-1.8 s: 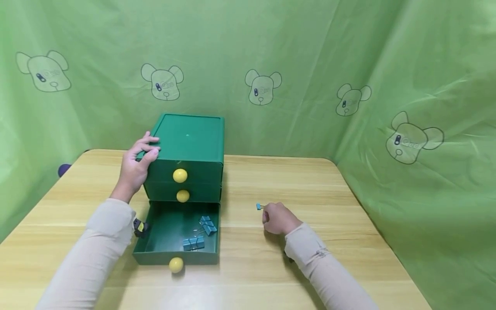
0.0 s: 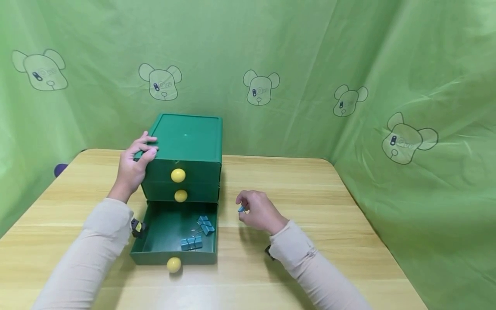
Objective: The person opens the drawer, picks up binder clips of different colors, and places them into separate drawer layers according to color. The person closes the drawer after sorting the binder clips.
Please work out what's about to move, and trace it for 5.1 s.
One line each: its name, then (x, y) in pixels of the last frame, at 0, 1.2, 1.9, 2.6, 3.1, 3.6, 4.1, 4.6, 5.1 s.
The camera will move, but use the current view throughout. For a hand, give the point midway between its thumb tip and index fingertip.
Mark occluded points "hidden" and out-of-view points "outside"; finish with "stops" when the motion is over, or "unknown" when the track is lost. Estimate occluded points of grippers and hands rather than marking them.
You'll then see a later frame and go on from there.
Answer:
small teal binder clip: (242, 209) (225, 210) (215, 210) (212, 215) stops
right hand: (252, 209) (235, 209) (226, 209) (223, 207) (238, 201) (252, 198) (263, 204) (268, 209) (267, 210)

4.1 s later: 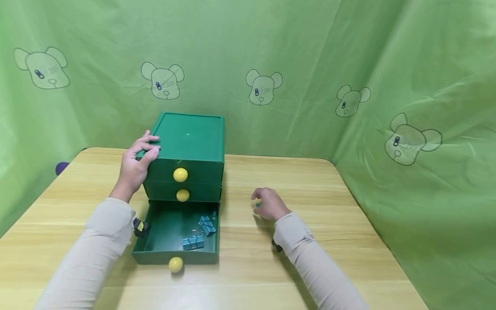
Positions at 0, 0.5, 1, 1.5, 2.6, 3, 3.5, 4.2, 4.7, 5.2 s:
small teal binder clip: (258, 205) (258, 207) (258, 209) (259, 210) (249, 204) (242, 203) (232, 205) (224, 208) (219, 210) (216, 209)
right hand: (265, 204) (269, 209) (269, 211) (271, 212) (259, 203) (252, 203) (240, 207) (235, 210) (229, 211) (227, 210)

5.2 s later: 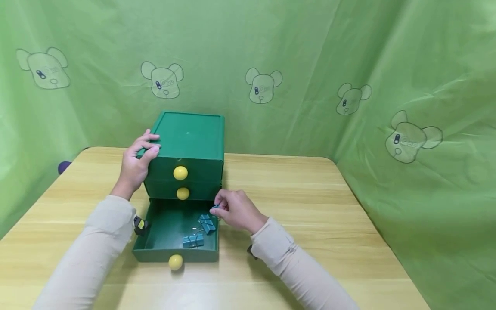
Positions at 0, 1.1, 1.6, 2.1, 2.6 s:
small teal binder clip: (215, 207) (210, 221) (210, 221) (210, 221) hidden
green drawer with yellow knob: (179, 232) (179, 232) (180, 230) (182, 218) (185, 201)
left hand: (172, 149) (159, 182) (156, 224) (163, 216) (166, 208)
right hand: (226, 209) (231, 203) (229, 224) (231, 214) (230, 205)

